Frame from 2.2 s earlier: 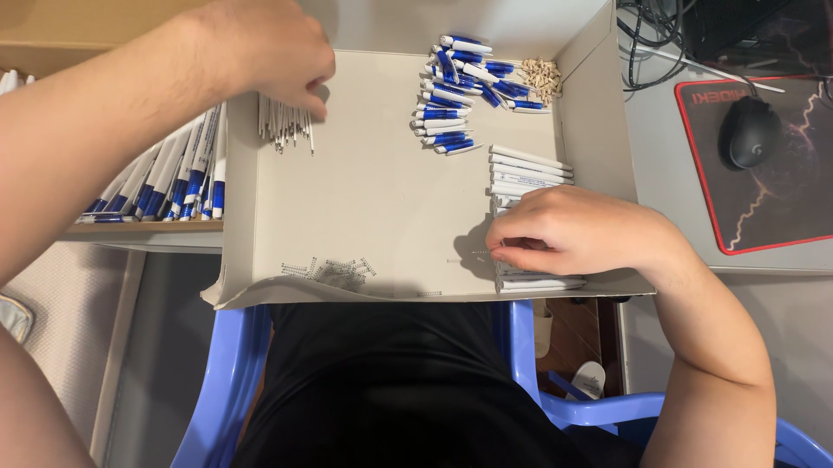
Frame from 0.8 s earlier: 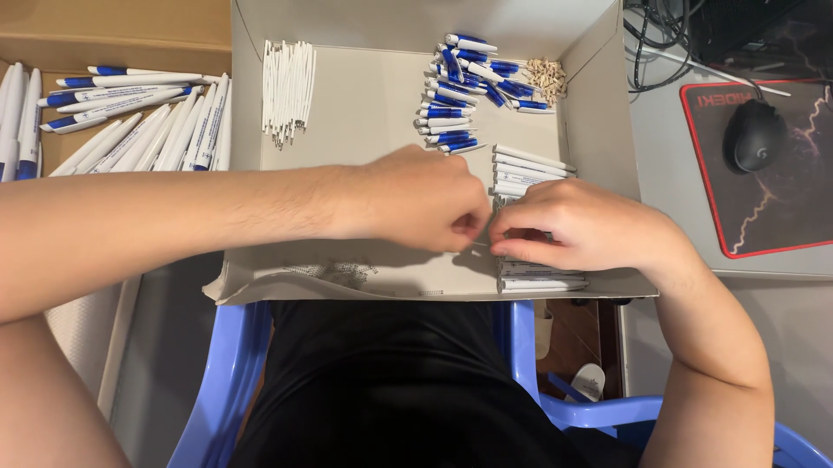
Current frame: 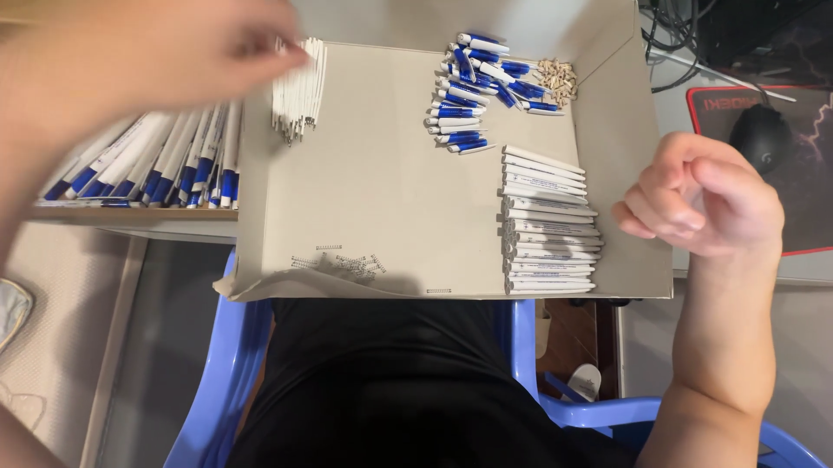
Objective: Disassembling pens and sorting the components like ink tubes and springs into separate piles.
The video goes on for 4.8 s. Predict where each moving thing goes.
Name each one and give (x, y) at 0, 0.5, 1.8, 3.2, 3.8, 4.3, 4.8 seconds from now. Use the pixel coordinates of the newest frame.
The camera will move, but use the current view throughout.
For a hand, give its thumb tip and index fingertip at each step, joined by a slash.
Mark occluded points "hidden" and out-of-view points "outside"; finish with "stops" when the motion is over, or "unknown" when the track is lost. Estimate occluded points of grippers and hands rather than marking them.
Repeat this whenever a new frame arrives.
white pen barrel: (140, 78) (141, 81) hidden (449, 163) (448, 161) (448, 167) (450, 172)
left hand: (300, 77)/(289, 83) (131, 85)/(112, 79) unknown
right hand: (688, 167)/(672, 191) (661, 92)/(642, 111) (667, 1)/(636, 57) (492, 175)/(484, 164) (496, 169)/(495, 179) (494, 175)/(478, 180) (498, 175)/(497, 182)

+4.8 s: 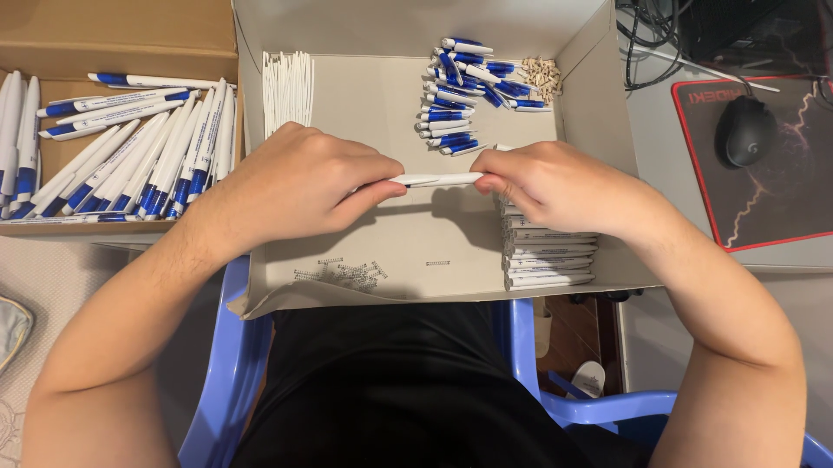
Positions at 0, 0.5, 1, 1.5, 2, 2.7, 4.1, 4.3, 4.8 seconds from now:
white pen barrel: (439, 179) (440, 183) (448, 163) (448, 175) (448, 178) (449, 181) (451, 185) stops
left hand: (397, 184)/(379, 193) (392, 180)/(365, 201) (403, 185)/(405, 165) (393, 180)/(377, 188) (391, 183)/(371, 193) (392, 186)/(365, 197) (395, 194)/(376, 201) stops
right hand: (488, 179)/(488, 186) (492, 182)/(493, 190) (485, 171)/(487, 179) (483, 182)/(478, 176) (482, 185)/(480, 176) (481, 190)/(480, 181) (482, 194)/(481, 182) (484, 191)/(474, 188) (483, 192)/(471, 192)

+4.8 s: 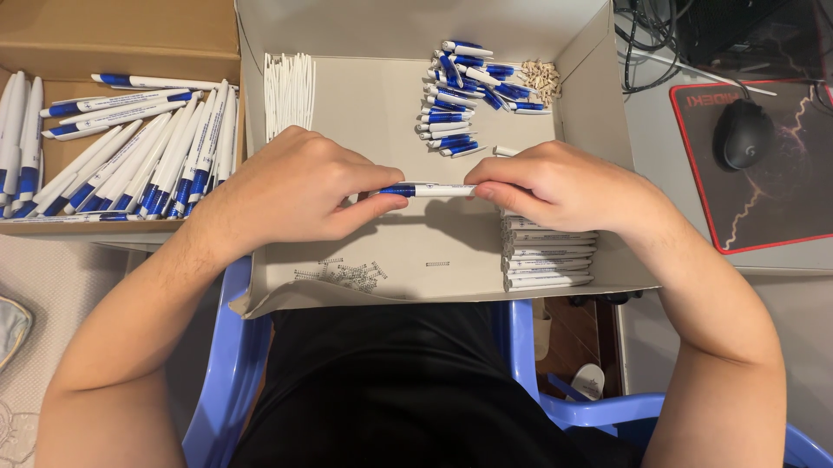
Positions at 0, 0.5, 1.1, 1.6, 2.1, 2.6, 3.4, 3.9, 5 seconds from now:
white pen barrel: (452, 190) (453, 190) (454, 191) (454, 192) (459, 189) (467, 184) (484, 173) (499, 163) (526, 212)
blue pen cap with clip: hidden hidden hidden hidden hidden hidden (402, 175) (400, 175) (439, 160)
small beige click piece: hidden hidden hidden hidden hidden hidden hidden (431, 184) (440, 219)
left hand: (396, 196)/(378, 205) (397, 198)/(379, 203) (398, 199)/(373, 208) (398, 201)/(378, 206) (399, 202)/(384, 204) (404, 210)/(403, 185) (393, 183)/(391, 173) (388, 183)/(389, 167) (427, 160)/(445, 149)
right hand: (483, 193)/(471, 193) (485, 189)/(475, 194) (483, 193)/(475, 192) (482, 195)/(461, 186) (481, 197)/(480, 185) (484, 192)/(486, 179) (484, 182)/(478, 172) (496, 173)/(491, 171) (498, 167)/(435, 180)

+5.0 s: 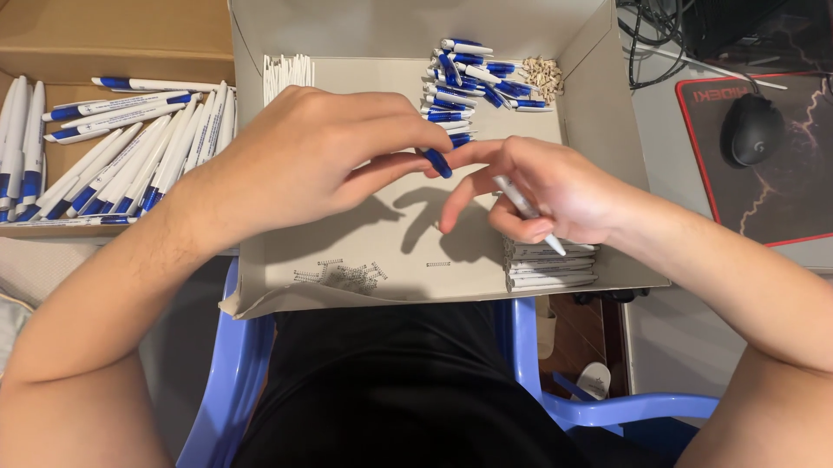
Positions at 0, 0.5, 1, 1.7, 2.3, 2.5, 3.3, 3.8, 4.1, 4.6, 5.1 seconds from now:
white pen barrel: (527, 212) (535, 211) (543, 217) (525, 245) (527, 267) (534, 275) (525, 269) (526, 259) (545, 196) (519, 155) (506, 165)
blue pen cap with clip: (436, 161) (444, 166) (445, 148) (458, 55) hidden hidden hidden hidden hidden hidden hidden
left hand: (424, 161)/(442, 149) (406, 154)/(454, 156) (428, 147)/(441, 140) (442, 39)/(421, 55) (438, 45)/(428, 56) (442, 146)/(444, 150) (519, 68)/(524, 81) (546, 53)/(573, 22) (492, 95)/(506, 106) (476, 193)/(480, 190) (475, 185)/(478, 206)
right hand: (497, 167)/(434, 180) (491, 168)/(438, 181) (499, 180)/(452, 179) (491, 255)/(487, 265) (503, 276)/(491, 280) (519, 283)/(493, 280) (526, 276)/(497, 270) (527, 262)/(502, 257) (550, 210)/(525, 199) (513, 164)/(519, 135) (504, 162)/(518, 158)

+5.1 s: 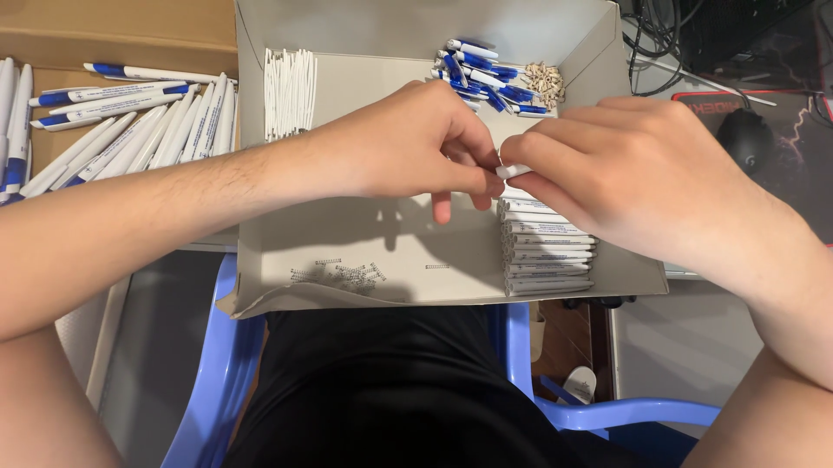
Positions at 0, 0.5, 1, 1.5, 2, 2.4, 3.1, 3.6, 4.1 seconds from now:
white pen barrel: (518, 170) (510, 165) (524, 163) (561, 153) (581, 141) (562, 154) (525, 172) (506, 178) (454, 191)
thin white ink tube: hidden (501, 169) (498, 168) (470, 167) (395, 136) (339, 115) (351, 123) hidden hidden
left hand: (488, 190)/(489, 210) (474, 182)/(491, 203) (471, 179)/(474, 201) (396, 184)/(398, 210) (341, 131)/(348, 131) (296, 55)/(280, 57) (344, 85)/(347, 94) (347, 133)/(323, 129) (372, 131)/(342, 118)
right hand: (516, 168)/(530, 164) (526, 135)/(533, 154) (525, 152)/(536, 148) (552, 152)/(567, 146) (570, 143)/(572, 133) (555, 157)/(553, 148) (541, 180)/(520, 165) (529, 180)/(501, 165) (461, 190)/(480, 185)

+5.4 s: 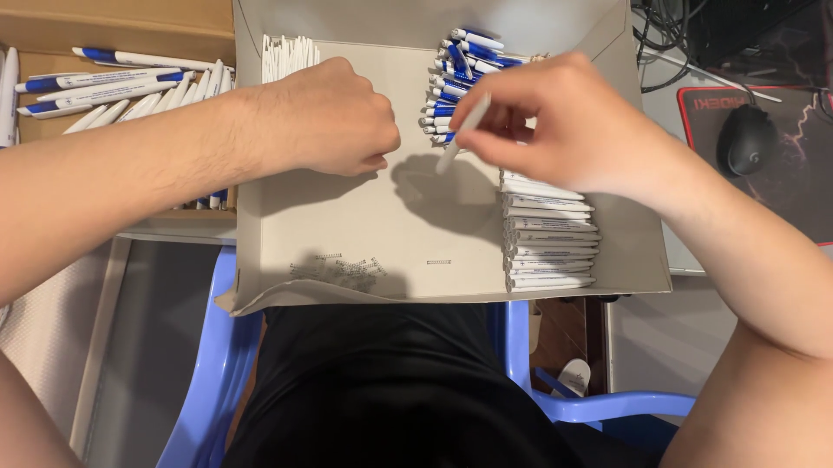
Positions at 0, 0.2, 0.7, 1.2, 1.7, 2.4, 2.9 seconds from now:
white pen barrel: (463, 133) (449, 174) (472, 153) (522, 139) (534, 148) (542, 178) (553, 211)
left hand: (381, 154)/(351, 147) (380, 161)/(350, 150) (367, 159)/(345, 156) (275, 206)/(288, 201) (303, 221)/(302, 239) (350, 235)/(344, 258) (197, 102)/(209, 93)
right hand: (467, 146)/(457, 147) (444, 172)/(438, 173) (468, 165)/(460, 160) (517, 148)/(509, 145) (543, 150)/(530, 144) (561, 185)/(556, 176) (571, 215)/(583, 216)

